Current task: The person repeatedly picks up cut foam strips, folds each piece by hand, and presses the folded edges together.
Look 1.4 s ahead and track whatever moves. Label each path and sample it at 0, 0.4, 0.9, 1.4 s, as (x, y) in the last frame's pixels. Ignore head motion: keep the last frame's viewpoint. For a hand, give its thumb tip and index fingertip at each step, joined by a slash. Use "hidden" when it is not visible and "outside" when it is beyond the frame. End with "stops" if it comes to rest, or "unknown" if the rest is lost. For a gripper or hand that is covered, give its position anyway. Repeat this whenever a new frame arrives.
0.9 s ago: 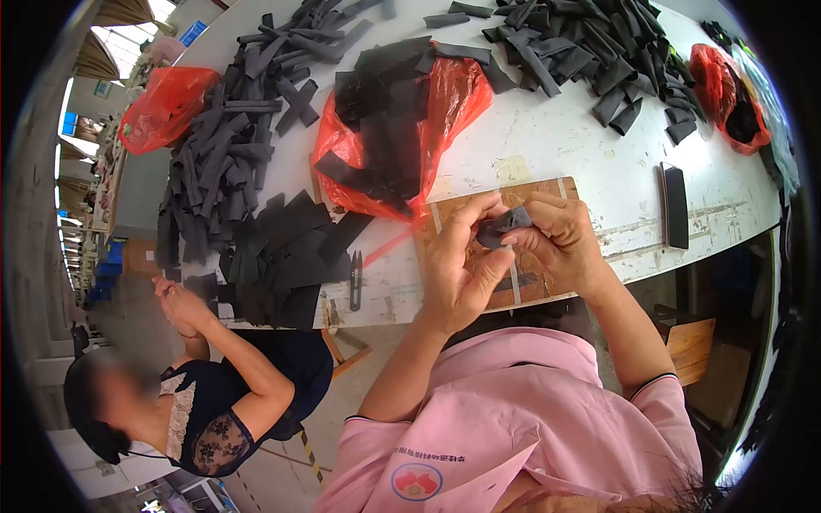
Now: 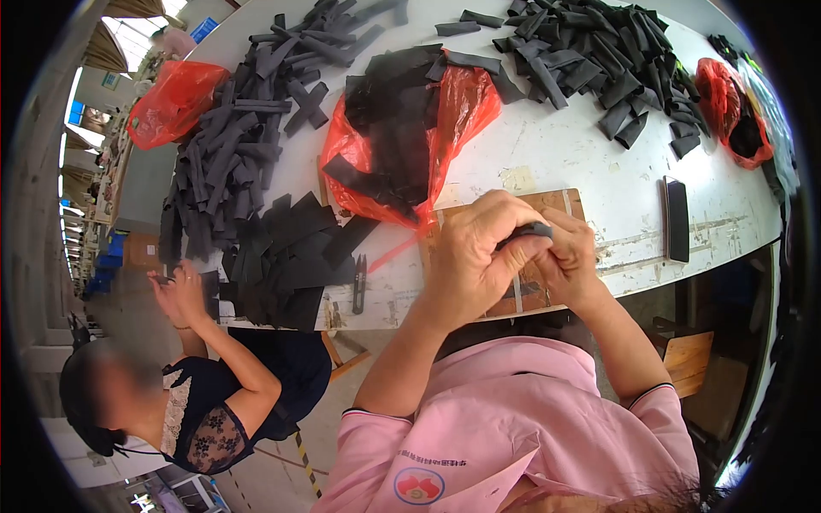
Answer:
dark gray foam strip: (527, 233) (519, 231) (496, 232) (500, 230)
left hand: (545, 241)/(539, 226) (512, 233)/(513, 210) (486, 228)/(490, 212) (517, 240)/(512, 217)
right hand: (518, 243)/(539, 248) (508, 252)/(536, 247) (499, 254)/(525, 254) (506, 252)/(520, 248)

